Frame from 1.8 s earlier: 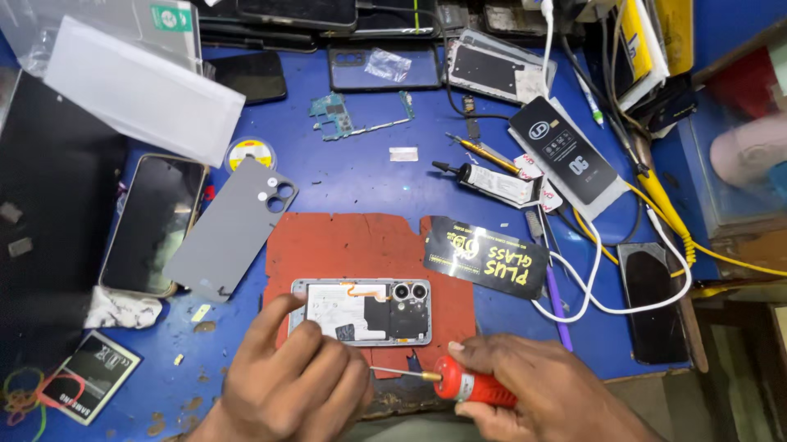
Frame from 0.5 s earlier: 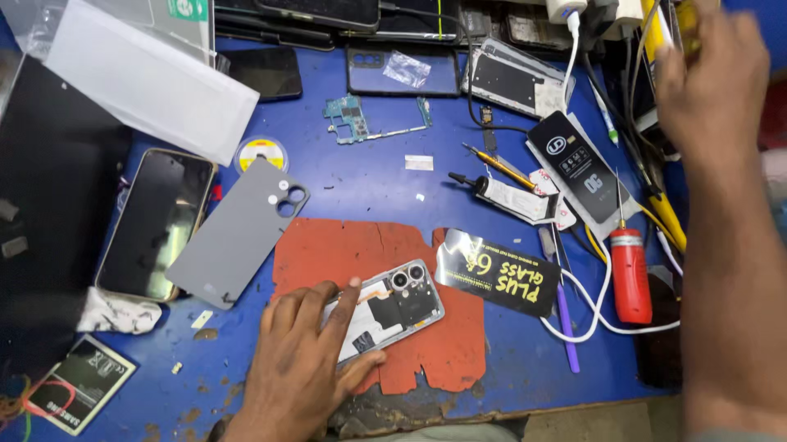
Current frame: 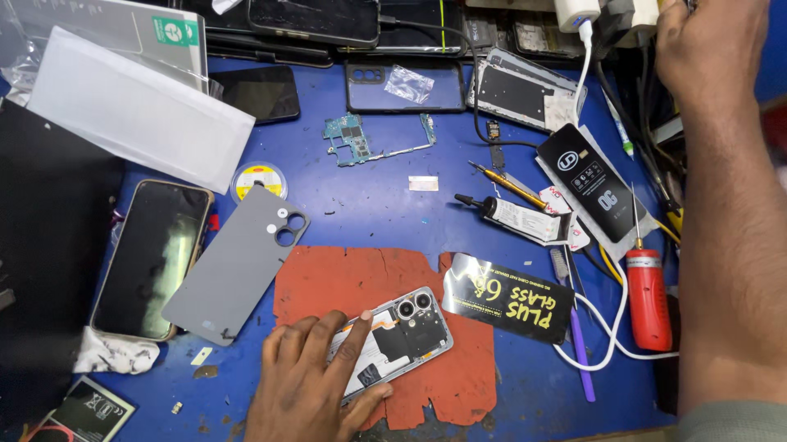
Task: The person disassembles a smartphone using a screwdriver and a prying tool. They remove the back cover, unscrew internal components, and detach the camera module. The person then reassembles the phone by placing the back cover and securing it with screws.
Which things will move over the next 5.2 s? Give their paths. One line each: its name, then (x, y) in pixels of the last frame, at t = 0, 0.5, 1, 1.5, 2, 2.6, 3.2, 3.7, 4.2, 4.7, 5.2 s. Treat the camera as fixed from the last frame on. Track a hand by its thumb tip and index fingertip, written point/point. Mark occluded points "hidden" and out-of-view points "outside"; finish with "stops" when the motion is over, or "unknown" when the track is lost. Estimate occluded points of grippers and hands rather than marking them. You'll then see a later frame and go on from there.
opened smartphone with exposed battery: (384, 345) (388, 345) (374, 316) (394, 394) (408, 362) (378, 326) (382, 337) (380, 338) (380, 338) (375, 347) (376, 348)
black Plus Glass 6D card: (508, 298) (508, 298) (508, 298) (508, 298) (539, 271) (564, 271) stops
gold precision screwdriver: (510, 185) (510, 185) (510, 185) (510, 185) (510, 185) (511, 182) (551, 303) (518, 313) (510, 322) (501, 307) (478, 307)
left hand: (385, 389)/(358, 319) (390, 394)/(356, 343) (388, 369)/(383, 299) (343, 421)/(365, 317) (296, 352)/(370, 303) (318, 333)/(318, 285) (396, 295)/(393, 279) (407, 271)/(394, 265) (396, 263)/(408, 256) (421, 383)/(415, 305) (422, 389)/(415, 302)
right hand: (684, 18)/(690, 10) (607, 222)/(613, 179) (400, 412)/(410, 321) (493, 390)/(494, 308) (559, 276)/(567, 240) (519, 185)/(526, 174) (550, 299)/(562, 286) (516, 315)/(530, 291) (507, 333)/(505, 294) (489, 309)/(514, 276) (467, 311)/(485, 279)

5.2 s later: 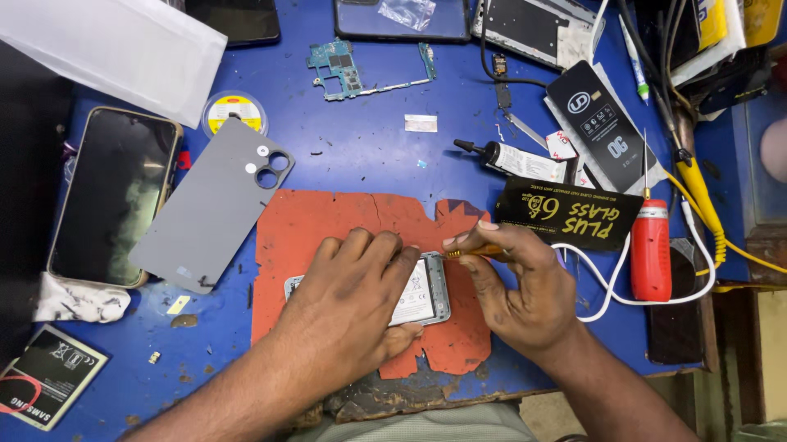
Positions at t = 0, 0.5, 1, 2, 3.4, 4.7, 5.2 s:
left hand: (416, 338)/(410, 250) (410, 337)/(409, 257) (377, 251)/(399, 235) (408, 276)/(410, 258) (392, 253)/(398, 245) (400, 269)/(411, 260) (410, 277)/(406, 263)
right hand: (465, 259)/(487, 224) (462, 261)/(420, 248) (450, 249)/(422, 231) (459, 246)/(433, 222) (457, 281)/(415, 278) (468, 272)/(429, 248) (472, 272)/(443, 249)

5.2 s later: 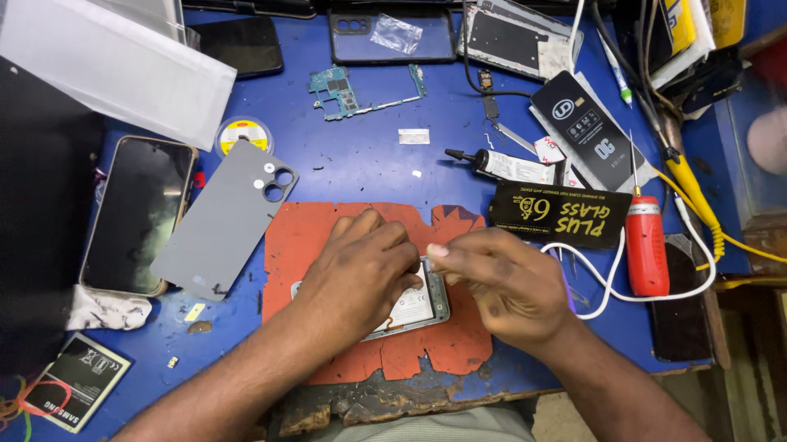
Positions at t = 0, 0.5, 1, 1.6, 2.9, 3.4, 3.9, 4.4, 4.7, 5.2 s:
left hand: (413, 281)/(409, 267) (398, 267)/(404, 263) (397, 268)/(403, 264) (398, 278)/(409, 271) (403, 278)/(413, 269) (420, 293)/(424, 285) (404, 260)/(399, 257) (417, 274)/(404, 267) (418, 280)/(409, 269) (412, 285)/(416, 273)
right hand: (472, 273)/(439, 249) (469, 282)/(460, 260) (463, 302)/(436, 300) (458, 312)/(419, 310) (467, 291)/(433, 272) (484, 289)/(489, 269) (466, 305)/(447, 293) (458, 326)/(426, 320) (470, 318)/(423, 305) (467, 307)/(432, 296)

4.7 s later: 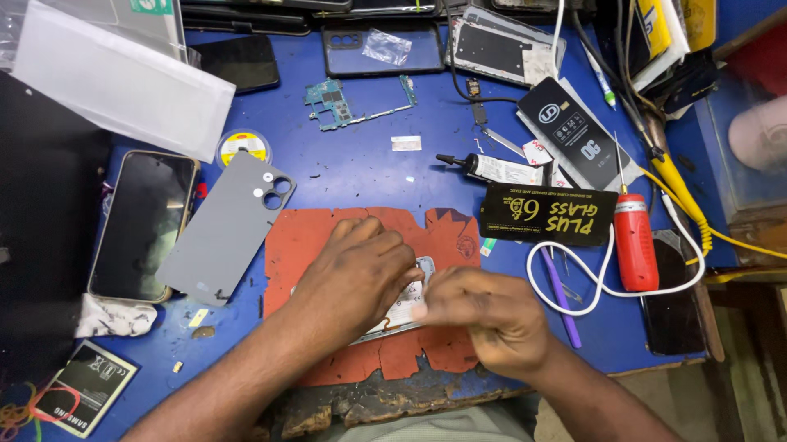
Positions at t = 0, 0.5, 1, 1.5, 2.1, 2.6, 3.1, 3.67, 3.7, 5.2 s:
gold precision screwdriver: hidden hidden hidden (466, 304) (456, 312) hidden hidden hidden hidden (491, 261)
gray phone back cover: (225, 227) (225, 227) (225, 227) (225, 227) (225, 227) (225, 227) (225, 227) (225, 227) (225, 227) (208, 229)
left hand: (413, 282)/(405, 271) (408, 287)/(412, 275) (418, 299)/(420, 285) (407, 276)/(406, 268) (418, 285)/(406, 276) (414, 307)/(411, 299) (411, 306)/(411, 299) (408, 303)/(411, 300) (407, 303)/(411, 300) (316, 159)/(335, 148)
right hand: (466, 317)/(418, 305) (462, 307)/(426, 296) (474, 304)/(456, 282) (486, 300)/(489, 279) (478, 309)/(475, 291) (463, 340)/(435, 331) (473, 328)/(435, 320) (471, 316)/(443, 306) (471, 315)/(443, 307) (497, 265)/(515, 245)

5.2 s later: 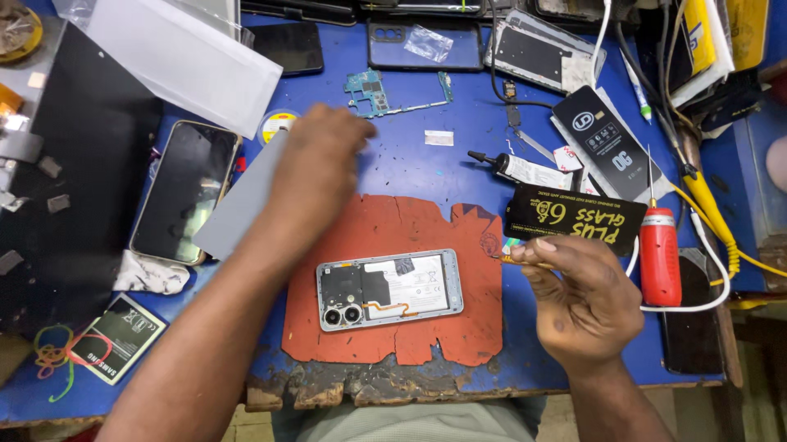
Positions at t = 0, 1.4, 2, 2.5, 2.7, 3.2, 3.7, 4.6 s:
gold precision screwdriver: (516, 259) (518, 264) (533, 262) (675, 99) outside outside outside outside
left hand: (352, 147)/(371, 138) (313, 167)/(328, 137) (332, 177)/(355, 137) (341, 159)/(335, 160) (358, 167)/(348, 168) (357, 177)/(345, 178) (352, 176)/(342, 180) (350, 178)/(340, 181)
right hand: (522, 265)/(543, 245) (517, 267)/(534, 246) (528, 265)/(545, 241) (683, 93)/(645, 69) outside outside outside outside

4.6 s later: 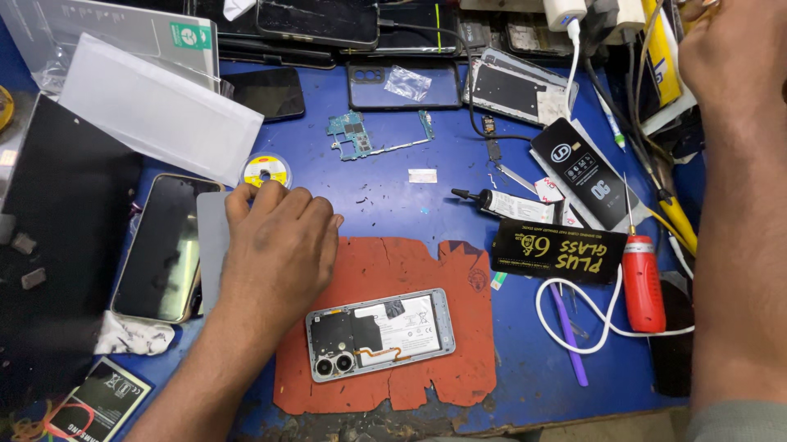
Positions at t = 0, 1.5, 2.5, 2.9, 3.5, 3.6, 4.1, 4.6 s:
opened smartphone with exposed battery: (379, 335) (431, 313) stops
gold precision screwdriver: (701, 12) (489, 340) (466, 374) (460, 382) (461, 371) (460, 372) (453, 375) (452, 367)
left hand: (335, 221)/(324, 224) (411, 368)/(419, 277) (394, 370)/(396, 322) (398, 363)/(397, 332) (390, 358)/(394, 333) (387, 362)/(392, 334) (385, 372)/(389, 331) (387, 370)/(390, 336)
right hand: (723, 22)/(696, 14) (473, 347)/(504, 320) (458, 397)/(429, 348) (455, 408)/(422, 347) (456, 401)/(419, 347) (454, 401)/(419, 346) (448, 402)/(413, 347) (442, 396)/(411, 344)

